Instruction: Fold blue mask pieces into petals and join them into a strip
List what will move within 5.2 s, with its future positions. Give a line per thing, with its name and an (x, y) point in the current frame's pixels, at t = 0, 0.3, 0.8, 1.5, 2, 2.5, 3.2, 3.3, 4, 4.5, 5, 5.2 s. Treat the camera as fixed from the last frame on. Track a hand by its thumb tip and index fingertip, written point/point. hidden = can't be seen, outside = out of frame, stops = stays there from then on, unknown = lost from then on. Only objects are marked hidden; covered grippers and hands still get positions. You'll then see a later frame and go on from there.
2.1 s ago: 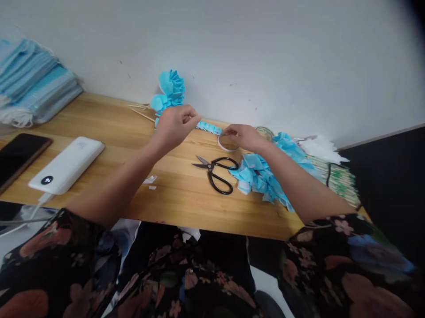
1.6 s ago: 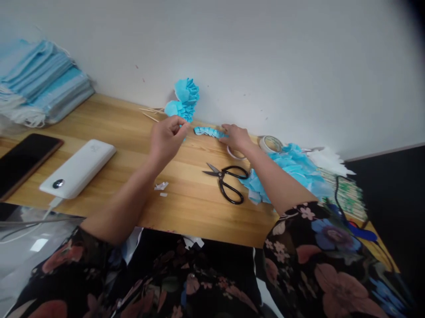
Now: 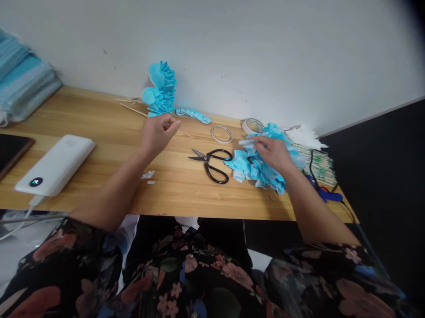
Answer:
small blue and white mask piece: (248, 141) (262, 127) (245, 138) (245, 135) (212, 126) (196, 134) (193, 133) (193, 136) (194, 136) (196, 132) stops
left hand: (178, 123)/(173, 131) (181, 126)/(173, 135) (233, 150)/(242, 135) (237, 131)/(238, 136) (210, 123)/(208, 126) (193, 131)/(193, 132) (189, 132)/(192, 132) (191, 132)/(192, 134) (195, 124)/(193, 140) (203, 147)/(201, 133) (198, 142)/(198, 134) (198, 141)/(198, 133)
right hand: (256, 142)/(247, 139) (269, 121)/(262, 120) (253, 140)/(244, 134) (251, 150)/(253, 127) (249, 133)/(241, 127) (201, 136)/(200, 136) (207, 142)/(202, 122) (206, 143)/(201, 126) (203, 140)/(203, 142) (205, 138)/(205, 140) (204, 139)/(204, 135) (202, 138)/(205, 121)

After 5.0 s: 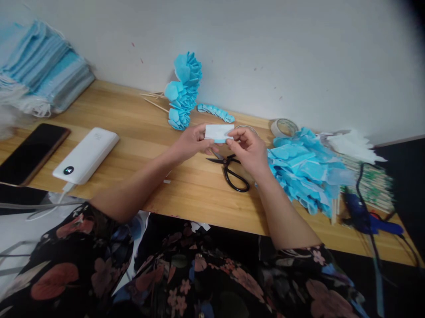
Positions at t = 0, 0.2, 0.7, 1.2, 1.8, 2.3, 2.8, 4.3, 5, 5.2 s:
black-handled scissors: (231, 169) (231, 169) (231, 169) (231, 169) (231, 169) (231, 169) (231, 169) (230, 169) (301, 142) (310, 136)
thin white tape roll: (248, 135) (248, 135) (248, 135) (248, 135) (248, 135) (245, 135) (226, 134) (218, 121) stops
small blue and white mask piece: (219, 133) (219, 132) (220, 134) (221, 134) (212, 129) (205, 146) (205, 149) stops
left hand: (219, 143)/(220, 134) (219, 143)/(220, 133) (215, 141)/(218, 131) (222, 141)/(215, 147) (212, 128)/(206, 136) (205, 140)/(195, 148) (212, 134)/(216, 122) (209, 122)/(208, 129) (204, 116)/(208, 127) (204, 116)/(208, 127)
right hand: (227, 141)/(227, 136) (224, 140)/(229, 121) (220, 143)/(227, 118) (219, 145)/(225, 120) (248, 127)/(249, 109) (249, 144)/(246, 143) (234, 142)/(229, 141) (236, 174)/(226, 159) (308, 133)/(286, 130) (341, 123)/(290, 125)

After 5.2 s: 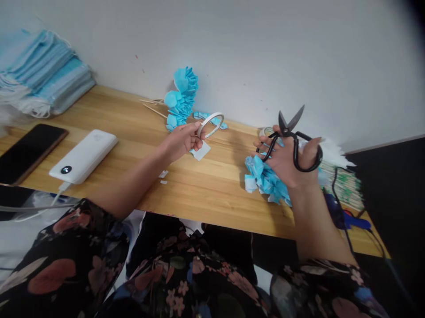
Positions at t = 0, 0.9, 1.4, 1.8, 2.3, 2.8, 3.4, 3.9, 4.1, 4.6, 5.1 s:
black-handled scissors: (290, 141) (260, 150) (268, 150) (287, 139) (311, 141) (228, 173) (251, 162) (240, 164) stops
thin white tape roll: (211, 125) (244, 141) (267, 176) (263, 174) (230, 128) (221, 131) (220, 124) (232, 124) (241, 129) (243, 131) (242, 132)
left hand: (200, 122)/(204, 132) (233, 136)/(228, 151) (254, 175)/(246, 181) (253, 173)/(244, 177) (217, 123)/(219, 136) (210, 128)/(213, 138) (212, 119)/(215, 136) (216, 134)/(221, 144) (220, 141)/(220, 149) (221, 146)/(222, 152) (222, 146)/(222, 153)
right hand: (312, 132)/(274, 132) (265, 140)/(246, 141) (278, 137)/(257, 142) (299, 125)/(275, 127) (306, 131)/(292, 123) (231, 174)/(219, 169) (247, 158)/(228, 154) (238, 162)/(216, 160) stops

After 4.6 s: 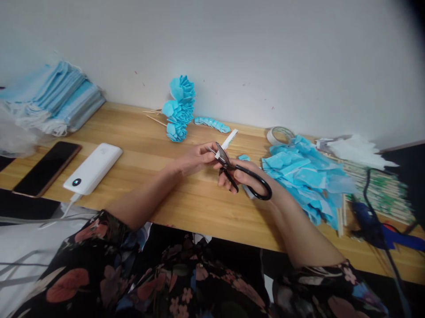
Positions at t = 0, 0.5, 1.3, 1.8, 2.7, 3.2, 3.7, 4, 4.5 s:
black-handled scissors: (240, 173) (239, 173) (243, 169) (237, 177) (240, 172) (244, 168) (270, 156) (287, 145) (281, 145)
thin white tape roll: (229, 140) (228, 141) (230, 139) (221, 136) (226, 137) (225, 136) (221, 134) (225, 143) (241, 155)
left hand: (214, 154)/(220, 159) (215, 155)/(220, 160) (219, 152)/(220, 154) (213, 138)/(208, 149) (215, 146)/(215, 155) (218, 148)/(216, 152) (215, 145)/(220, 147) (220, 153)/(219, 156) (226, 144)/(234, 142)
right hand: (233, 173)/(213, 169) (232, 171)/(212, 170) (239, 159)/(217, 167) (227, 179)/(211, 173) (233, 163)/(216, 171) (237, 157)/(219, 165) (264, 151)/(242, 147) (295, 129)/(264, 128) (283, 136)/(259, 128)

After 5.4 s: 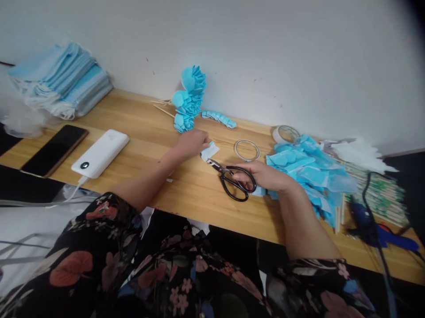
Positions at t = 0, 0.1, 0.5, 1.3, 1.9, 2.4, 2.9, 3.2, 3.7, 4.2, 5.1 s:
small blue and white mask piece: (210, 151) (211, 152) (212, 130) (221, 135) (224, 136) (223, 138) (225, 139) (231, 139) (229, 153) (225, 152) (224, 153)
left hand: (206, 145)/(205, 145) (206, 145)/(205, 147) (208, 124)/(204, 127) (222, 138)/(224, 132) (228, 142)/(226, 136) (225, 146)/(224, 139) (228, 147)/(230, 130) (229, 144)/(226, 149) (229, 155)/(223, 159) (227, 145)/(226, 153) (228, 145)/(227, 151)
right hand: (230, 177)/(229, 182) (233, 176)/(227, 177) (252, 150)/(244, 143) (228, 149)/(222, 149) (230, 148)/(231, 148) (230, 147)/(234, 135) (226, 149)/(227, 138) (227, 146)/(230, 141) (227, 148)/(230, 146) (232, 149)/(232, 147) (233, 152)/(226, 150)

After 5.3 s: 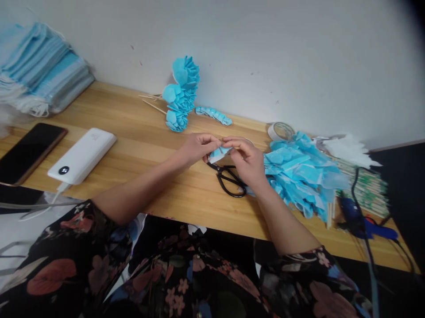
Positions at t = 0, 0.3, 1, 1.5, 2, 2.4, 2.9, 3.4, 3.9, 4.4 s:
small blue and white mask piece: (218, 154) (220, 147) (227, 148) (225, 137) (226, 138) (225, 142) (230, 145) (227, 147) (222, 140) (223, 139)
right hand: (230, 150)/(222, 146) (228, 143)/(226, 132) (232, 141)/(232, 144) (225, 148)/(226, 149) (227, 145)/(231, 147) (232, 141)/(232, 131) (229, 145)/(231, 130) (225, 148)/(228, 132) (228, 147)/(226, 136) (224, 147)/(225, 148)

